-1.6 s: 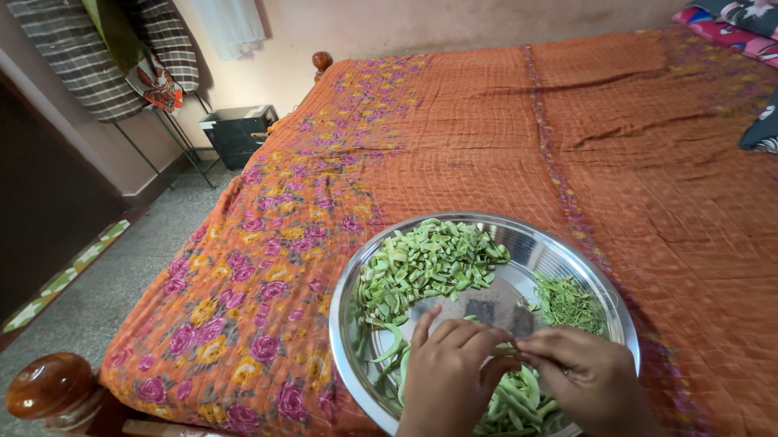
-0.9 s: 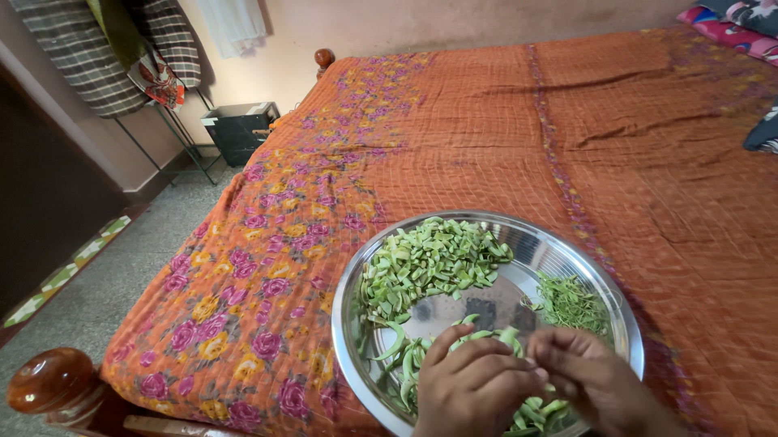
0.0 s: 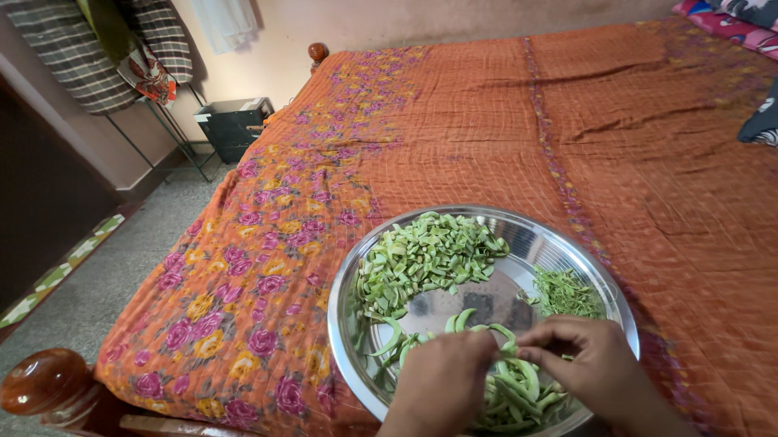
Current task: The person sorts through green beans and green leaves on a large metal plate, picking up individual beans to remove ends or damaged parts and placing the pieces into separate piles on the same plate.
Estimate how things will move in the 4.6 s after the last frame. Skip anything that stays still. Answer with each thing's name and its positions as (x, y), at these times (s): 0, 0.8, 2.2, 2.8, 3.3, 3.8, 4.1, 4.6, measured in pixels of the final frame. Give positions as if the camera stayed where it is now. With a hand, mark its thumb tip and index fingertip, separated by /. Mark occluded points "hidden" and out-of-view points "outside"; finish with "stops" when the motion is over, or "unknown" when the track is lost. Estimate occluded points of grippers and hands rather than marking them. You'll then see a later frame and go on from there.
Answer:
flat green bean pod: (508, 347) (522, 341) (515, 352) (623, 293) (518, 356) (514, 353) (477, 409) (530, 348)
left hand: (487, 354)/(485, 360) (498, 339)/(493, 325) (508, 350)/(502, 344) (506, 350)/(502, 346) (519, 365)/(499, 341) (508, 359)/(503, 362) (396, 283)/(416, 291) (529, 371)/(524, 330)
right hand: (522, 356)/(518, 339) (544, 360)/(531, 339) (520, 360)/(516, 350) (599, 297)/(604, 290) (533, 369)/(523, 351) (531, 359)/(535, 358) (482, 419)/(491, 420) (562, 348)/(549, 343)

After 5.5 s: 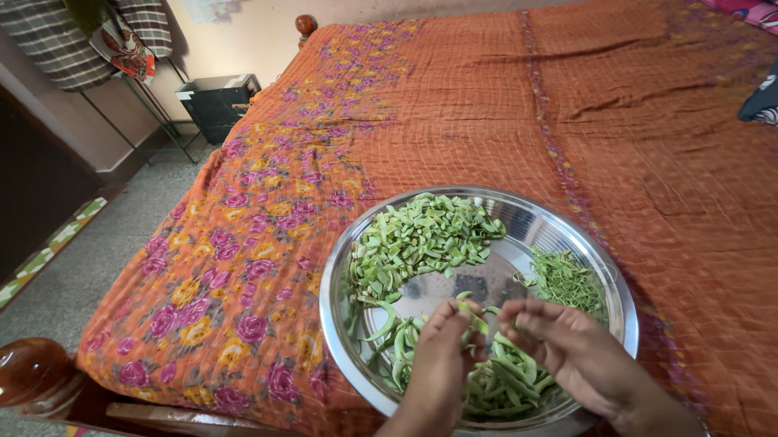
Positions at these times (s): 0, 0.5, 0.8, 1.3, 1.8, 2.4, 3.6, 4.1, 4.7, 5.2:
flat green bean pod: (477, 320) (455, 320) hidden hidden hidden hidden hidden hidden hidden hidden
long curved green bean pod: hidden hidden hidden hidden (473, 306) (498, 316) (503, 364) (436, 286) (487, 321) (513, 348)
left hand: (471, 314)/(480, 312) (438, 295)/(458, 298) (378, 198)/(390, 201) (382, 291)/(381, 293) (453, 319)/(451, 306) (496, 324)/(493, 319) (476, 311)/(487, 318) (408, 271)/(412, 266) (481, 313)/(471, 307) (503, 333)/(503, 334)
right hand: (528, 320)/(512, 314) (586, 277)/(544, 267) (594, 281)/(560, 282) (560, 301)/(539, 301) (539, 321)/(524, 302) (520, 323)/(520, 312) (524, 384)/(531, 368) (569, 297)/(564, 271) (510, 341)/(505, 319) (613, 265)/(609, 261)

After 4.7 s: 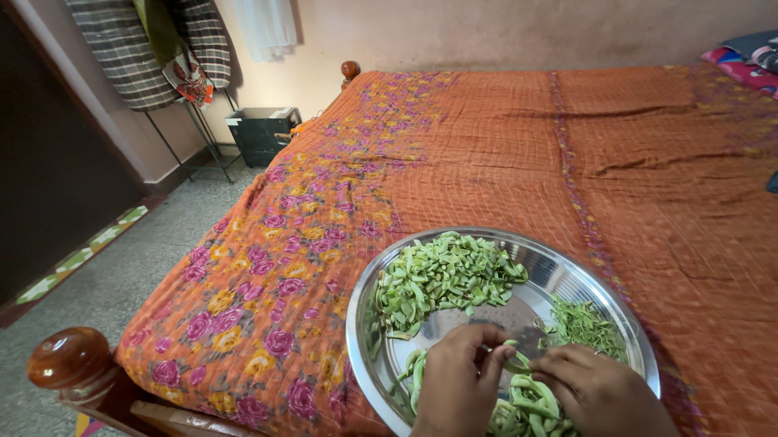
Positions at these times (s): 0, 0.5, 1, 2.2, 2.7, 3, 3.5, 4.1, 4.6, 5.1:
long curved green bean pod: (517, 358) (542, 388) (550, 352) (471, 323) (519, 366) (528, 369) (539, 363) (527, 387) (527, 383) (546, 371)
left hand: (513, 348)/(502, 341) (532, 371)/(532, 373) (520, 363)/(516, 360) (441, 302)/(451, 306) (496, 333)/(505, 344) (509, 353)/(510, 355) (508, 349)/(513, 351) (507, 397)/(502, 393) (516, 394)/(510, 391) (553, 379)/(547, 369)
right hand: (537, 381)/(533, 358) (645, 315)/(640, 312) (605, 342)/(594, 318) (570, 351)/(574, 338) (541, 383)/(519, 354) (533, 383)/(524, 360) (573, 377)/(552, 350) (545, 408)/(529, 388) (540, 396)/(532, 377) (592, 351)/(582, 345)

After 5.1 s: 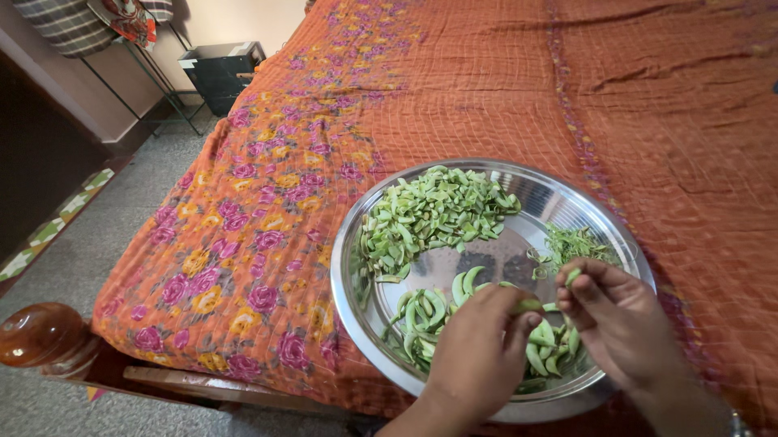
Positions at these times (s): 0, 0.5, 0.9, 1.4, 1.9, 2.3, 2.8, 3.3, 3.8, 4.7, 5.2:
long curved green bean pod: (532, 305) (516, 309) (496, 296) (499, 292) (512, 320) (526, 305) (525, 294) (510, 310) (511, 308) (517, 310) (486, 289)
left hand: (539, 314)/(534, 304) (520, 313)/(521, 296) (510, 302)/(516, 295) (507, 312)/(489, 275) (489, 337)/(488, 333) (512, 311)/(517, 319) (518, 305)/(524, 294) (516, 314)/(523, 300) (516, 309)/(518, 290) (506, 313)/(505, 310) (464, 285)/(455, 286)
right hand: (580, 281)/(570, 275) (548, 308)/(534, 301) (540, 304)/(525, 294) (546, 288)/(514, 289) (520, 330)/(513, 315) (540, 312)/(533, 297) (555, 299)/(536, 287) (541, 304)/(522, 299) (543, 295)/(507, 295) (521, 317)/(520, 303) (506, 297)/(501, 297)

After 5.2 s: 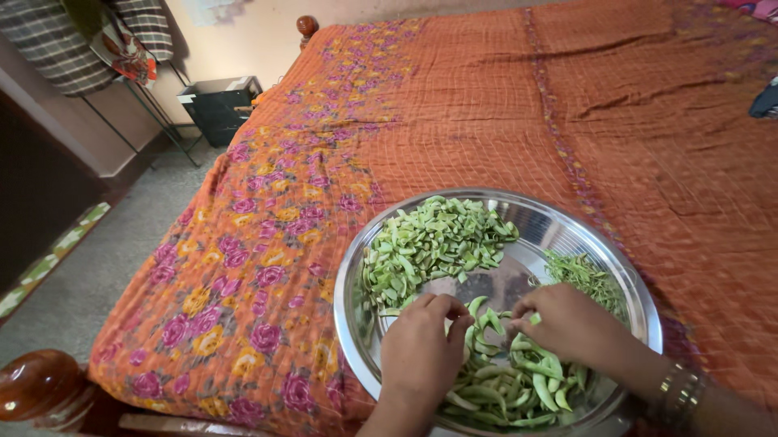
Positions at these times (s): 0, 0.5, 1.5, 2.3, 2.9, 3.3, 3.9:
long curved green bean pod: (491, 319) (478, 314) (513, 338) (508, 331) (501, 350) (480, 328) hidden
left hand: (469, 318)/(460, 318) (476, 327)/(468, 301) (502, 342)/(495, 334) (467, 312)/(473, 315) (486, 330)/(515, 328) (451, 316)/(484, 319) (355, 243)/(367, 233)
right hand: (511, 327)/(505, 326) (490, 322)/(491, 308) (503, 343)/(499, 335) (533, 333)/(529, 336) (516, 370)/(487, 342) (551, 324)/(529, 290) (575, 313)/(554, 301)

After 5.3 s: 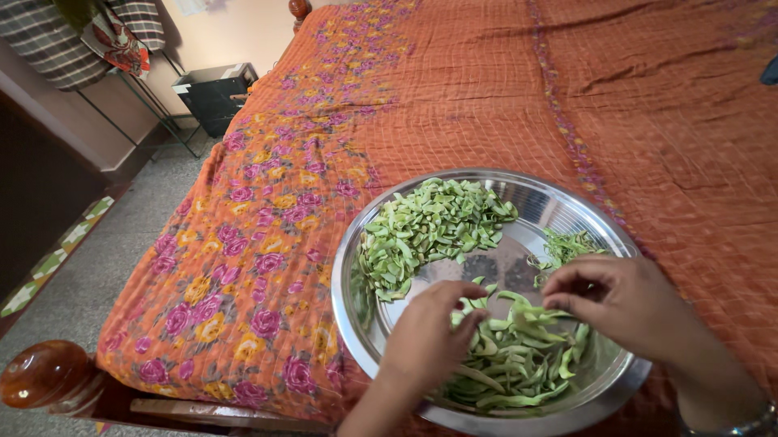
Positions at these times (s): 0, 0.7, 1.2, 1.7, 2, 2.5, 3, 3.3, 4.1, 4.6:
pale green bean pod: (462, 318) (494, 315) (421, 277) (458, 279) (475, 287) (499, 285) (498, 300) (507, 303) (459, 296) (508, 318)
left hand: (488, 311)/(482, 291) (485, 323)/(484, 326) (411, 263)/(431, 263) (439, 275)/(445, 271) (457, 283)/(459, 279) (488, 303)/(476, 284) (482, 303)/(484, 294) (490, 307)/(492, 302) (457, 297)/(465, 300) (502, 314)/(508, 328)
right hand: (546, 300)/(546, 287) (509, 324)/(502, 309) (518, 399)/(522, 402) (527, 295)/(526, 275) (508, 305)/(503, 294) (520, 294)/(520, 278) (522, 308)/(514, 296) (525, 308)/(519, 308) (560, 272)/(563, 268) (521, 323)/(511, 296)

